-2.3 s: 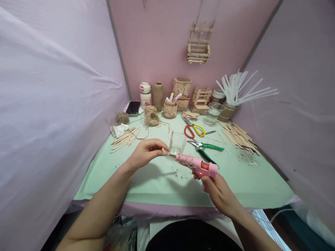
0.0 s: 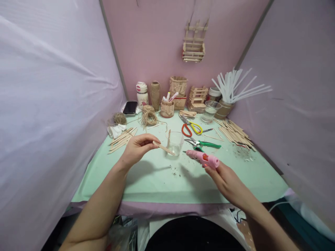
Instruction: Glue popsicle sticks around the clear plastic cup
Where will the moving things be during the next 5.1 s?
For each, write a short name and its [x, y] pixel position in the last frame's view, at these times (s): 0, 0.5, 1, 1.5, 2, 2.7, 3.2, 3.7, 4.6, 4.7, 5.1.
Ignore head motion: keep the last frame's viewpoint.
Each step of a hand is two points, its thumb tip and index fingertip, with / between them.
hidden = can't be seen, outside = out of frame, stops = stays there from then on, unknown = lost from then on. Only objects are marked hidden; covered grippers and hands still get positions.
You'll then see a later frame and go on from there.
pink hot glue gun: [205, 160] [241, 163] [244, 172] stops
wooden popsicle stick: [165, 149] [167, 154] [169, 153] [172, 150] [176, 150] [174, 148] [173, 146] stops
left hand: [159, 145]/[159, 143] [167, 150]/[168, 147] [168, 153]/[168, 134] [162, 144]/[174, 135] unknown
right hand: [205, 164]/[197, 160] [238, 164]/[248, 172] [170, 154]/[175, 153] [178, 145]/[178, 148] [182, 145]/[181, 147] [177, 144]/[178, 145] [178, 142]/[174, 140] [176, 138]/[176, 142] stops

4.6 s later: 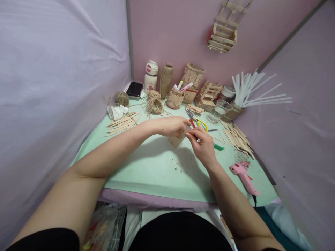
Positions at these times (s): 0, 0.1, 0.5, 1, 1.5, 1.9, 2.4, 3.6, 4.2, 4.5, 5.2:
right hand: [187, 133]/[185, 137] [187, 133]/[186, 137] [188, 133]/[185, 137] [187, 134]/[185, 136] [189, 136]/[189, 130] [186, 139]/[185, 141] [184, 140]/[182, 143] [180, 144]/[178, 146] [181, 143]/[179, 147] [181, 141]/[180, 146] [181, 140]/[182, 145]

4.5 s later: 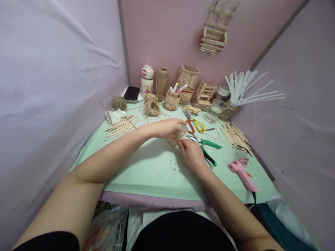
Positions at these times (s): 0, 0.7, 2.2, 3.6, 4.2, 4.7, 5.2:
clear plastic cup with sticks glued on: [176, 138] [176, 139] [183, 140] stops
left hand: [175, 137]/[176, 139] [175, 138]/[177, 139] [180, 136]/[177, 136] [180, 140]/[180, 141] [181, 141]/[181, 142] [186, 145]/[184, 147] [185, 145]/[184, 147]
right hand: [178, 142]/[178, 147] [178, 140]/[180, 146] [193, 146]/[192, 139] [193, 147]/[190, 143] [192, 148]/[191, 142] [187, 147]/[185, 141] [188, 147]/[183, 143]

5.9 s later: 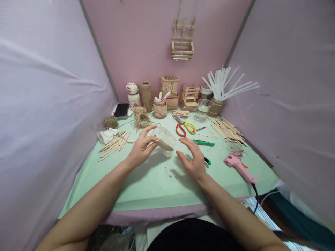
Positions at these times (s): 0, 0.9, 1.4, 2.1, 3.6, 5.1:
left hand: [160, 143]/[162, 143] [167, 157]/[157, 131] [166, 155]/[159, 133] [164, 158]/[161, 132] [168, 150]/[169, 142] [167, 153]/[162, 132]
right hand: [178, 151]/[180, 141] [170, 151]/[166, 140] [167, 151]/[163, 143] [176, 144]/[176, 132] [170, 149]/[168, 142] [185, 149]/[183, 140]

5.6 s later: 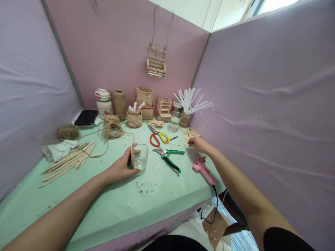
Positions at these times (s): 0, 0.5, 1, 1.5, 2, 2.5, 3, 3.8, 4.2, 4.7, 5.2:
pink hot glue gun: [203, 172] [203, 172] [203, 172] [203, 172] [203, 172] [203, 172] [203, 172] [203, 172] [200, 170] [188, 169] [159, 185]
wooden popsicle stick: hidden hidden hidden [192, 143] [186, 142] [145, 177] [143, 168] [126, 175] [128, 178] [131, 177] [134, 177]
left hand: [139, 168]/[136, 143] [139, 167]/[133, 142] [135, 163]/[130, 141] [131, 158]/[127, 140] [119, 149]/[119, 143] [138, 163]/[137, 168] [135, 160]/[136, 158] [120, 167]/[120, 164] [128, 174]/[129, 171] [127, 174]/[129, 172] [129, 175]/[131, 173]

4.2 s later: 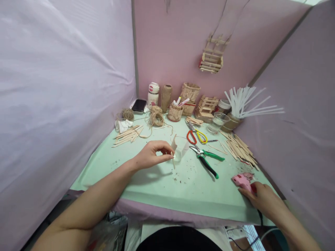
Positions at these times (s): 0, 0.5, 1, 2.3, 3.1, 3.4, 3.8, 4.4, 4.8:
pink hot glue gun: [244, 183] [236, 174] [199, 178] [196, 174] [197, 174] [200, 173] [197, 173] [223, 173] [250, 189]
right hand: [241, 184]/[252, 193] [231, 178]/[221, 176] [199, 183]/[188, 180] [196, 179]/[189, 184] [197, 178]/[190, 180] [200, 177]/[191, 177] [198, 177]/[191, 178] [221, 177]/[213, 171] [251, 191]/[258, 196]

